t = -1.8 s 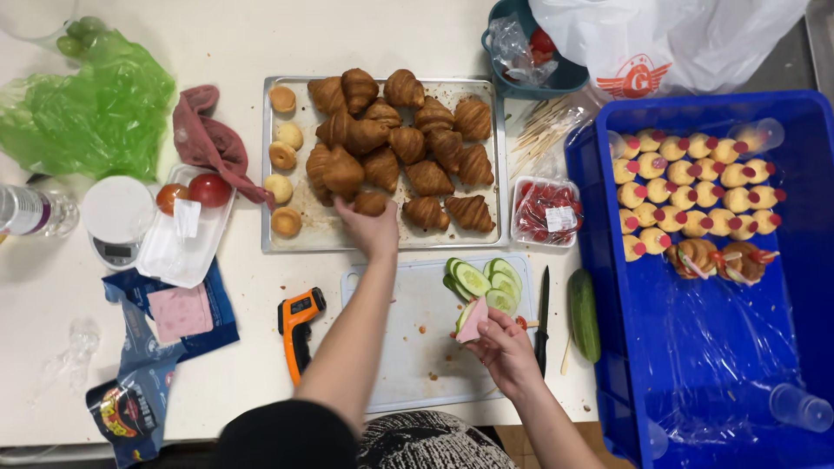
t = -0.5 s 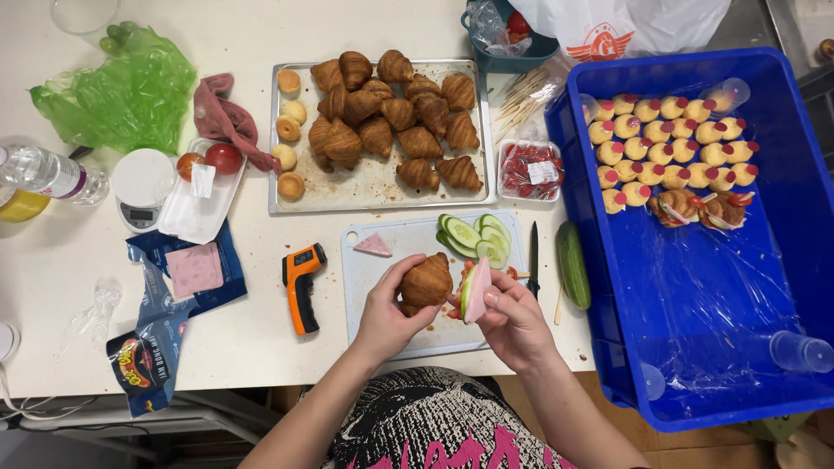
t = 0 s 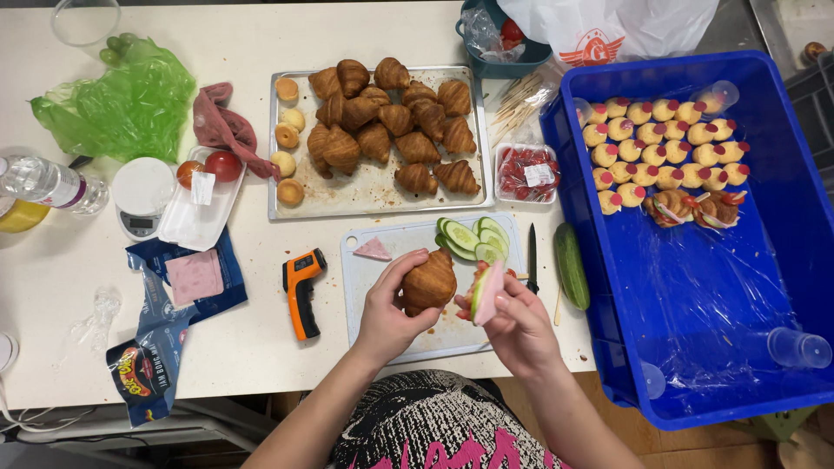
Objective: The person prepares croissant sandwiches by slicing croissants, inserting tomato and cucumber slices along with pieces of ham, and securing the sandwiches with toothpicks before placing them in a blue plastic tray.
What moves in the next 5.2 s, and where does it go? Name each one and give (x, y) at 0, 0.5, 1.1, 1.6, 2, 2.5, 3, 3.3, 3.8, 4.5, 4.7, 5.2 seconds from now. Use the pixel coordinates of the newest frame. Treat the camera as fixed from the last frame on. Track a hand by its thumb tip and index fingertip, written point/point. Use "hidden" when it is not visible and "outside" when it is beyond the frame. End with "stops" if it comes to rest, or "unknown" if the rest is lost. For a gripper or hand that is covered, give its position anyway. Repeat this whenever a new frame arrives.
stack of ham, cucumber and tomato slices: (485, 293) (493, 297) (486, 293) (485, 288) (480, 284) (462, 296) (460, 292) (459, 291) (458, 293) (456, 284) (454, 281) (448, 277)
right hand: (501, 298)/(485, 272) (508, 298)/(487, 267) (502, 297)/(483, 266) (501, 292)/(483, 263) (495, 288)/(478, 262) (479, 298)/(470, 276) (473, 294)/(469, 277) (470, 293)/(469, 277) (465, 293)/(463, 277) (457, 290)/(455, 265) (459, 287)/(457, 263) (465, 277)/(456, 264)

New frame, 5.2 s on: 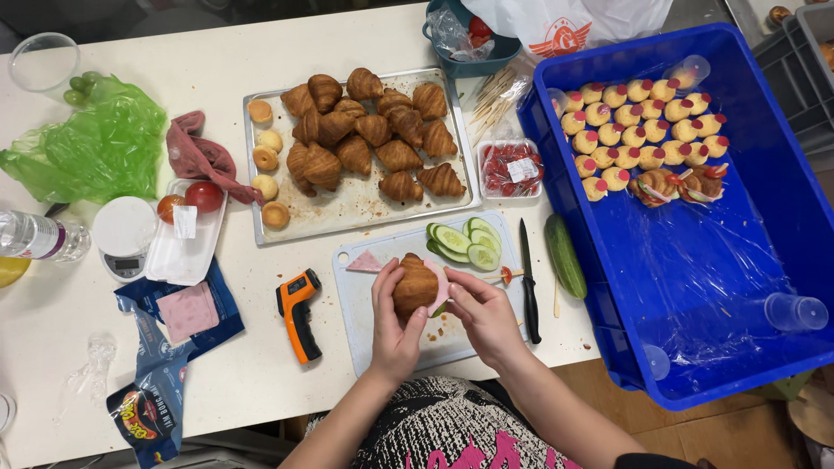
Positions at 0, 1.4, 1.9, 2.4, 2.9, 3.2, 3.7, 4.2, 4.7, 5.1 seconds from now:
golden-brown croissant: (414, 285) (413, 285) (406, 286) (410, 299) (412, 308) (398, 287) (371, 285) (359, 287) (346, 279) (365, 290)
stack of ham, cucumber and tomato slices: (438, 288) (433, 295) (419, 300) (418, 324) (420, 336) (404, 311) (378, 305) (364, 314) (337, 303) (346, 310)
left hand: (422, 310)/(401, 270) (420, 297)/(406, 257) (412, 330)/(406, 254) (378, 337)/(405, 253) (417, 363)/(424, 270) (407, 345)/(401, 249) (384, 342)/(374, 244) (357, 346)/(357, 252) (288, 313)/(349, 248) (305, 283)/(370, 258)
right hand: (455, 287)/(445, 274) (448, 295)/(441, 275) (452, 306)/(449, 266) (447, 333)/(441, 296) (446, 337)/(423, 297) (432, 324)/(423, 278) (413, 322)/(404, 307) (385, 340)/(375, 280) (356, 331)/(355, 276) (383, 324)/(380, 283)

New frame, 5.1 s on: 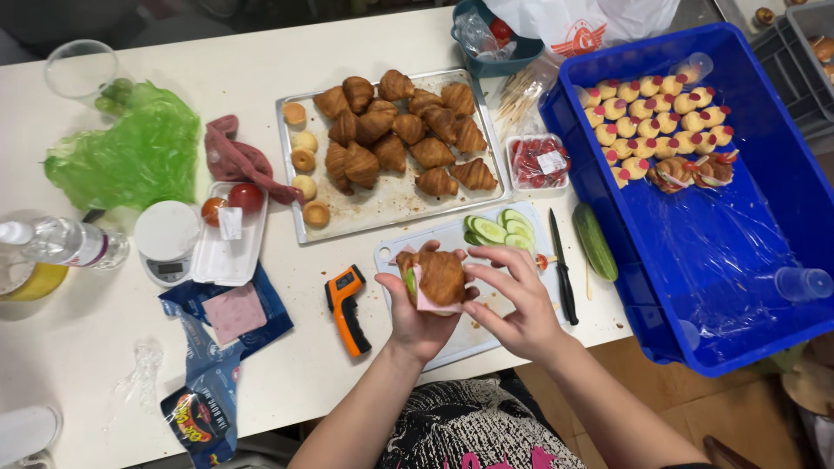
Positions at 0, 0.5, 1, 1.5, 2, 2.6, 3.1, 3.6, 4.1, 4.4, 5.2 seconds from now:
golden-brown croissant: (440, 278) (453, 296) (450, 308) (448, 312) (446, 314) (430, 290) (440, 275) (434, 271) (444, 266) (449, 267) (438, 274)
stack of ham, cucumber and tomato slices: (424, 298) (438, 309) (437, 314) (434, 320) (430, 320) (421, 319) (433, 306) (424, 302) (430, 289) (445, 289) (440, 295)
left hand: (378, 274)/(437, 248) (435, 305)/(457, 259) (448, 321)/(455, 268) (439, 326)/(446, 277) (436, 320)/(449, 279) (389, 267)/(426, 260) (382, 261)/(424, 251) (375, 256)/(419, 243) (396, 251)/(429, 240) (428, 255)/(438, 242) (423, 268)/(429, 260)
right hand: (464, 310)/(464, 269) (457, 337)/(456, 281) (453, 338)/(447, 290) (454, 335)/(444, 288) (461, 330)/(447, 289) (439, 351)/(437, 286) (456, 331)/(460, 304) (455, 312)/(453, 301) (446, 305)/(450, 261) (448, 307)/(452, 259) (550, 271)/(552, 266)

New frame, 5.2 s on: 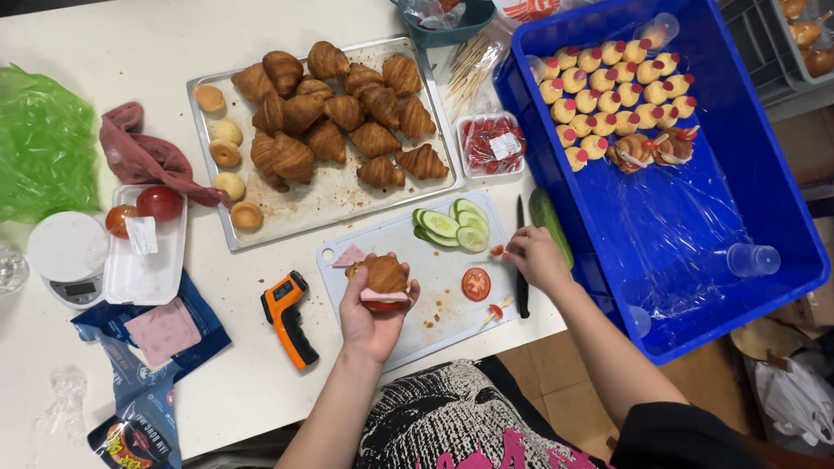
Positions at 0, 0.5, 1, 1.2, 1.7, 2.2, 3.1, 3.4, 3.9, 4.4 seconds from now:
golden-brown croissant: (382, 275) (402, 304) (374, 331) (368, 333) (368, 337) (378, 342) (378, 327) (388, 297) (371, 277) (365, 268)
stack of ham, cucumber and tomato slices: (383, 298) (398, 333) (368, 360) (363, 362) (364, 365) (372, 368) (376, 350) (389, 321) (373, 304) (368, 297)
wooden toothpick with tomato piece: (498, 250) (460, 288) (416, 327) (407, 331) (407, 332) (391, 351) (388, 330) (399, 283) (373, 268) (372, 264)
left hand: (363, 271)/(372, 259) (352, 292)/(383, 280) (326, 310)/(356, 305) (323, 311)/(350, 308) (327, 314)/(354, 312) (332, 315)/(362, 312) (329, 308)/(363, 299) (324, 293)/(370, 272) (318, 273)/(355, 256) (309, 260)/(351, 238)
right hand: (507, 258)/(510, 252) (485, 277)/(485, 269) (441, 310)/(442, 302) (434, 315)/(434, 308) (429, 312)/(431, 312) (407, 332)/(410, 328) (402, 320)/(405, 307) (409, 272)/(416, 273) (388, 273)/(382, 263) (394, 274)/(381, 233)

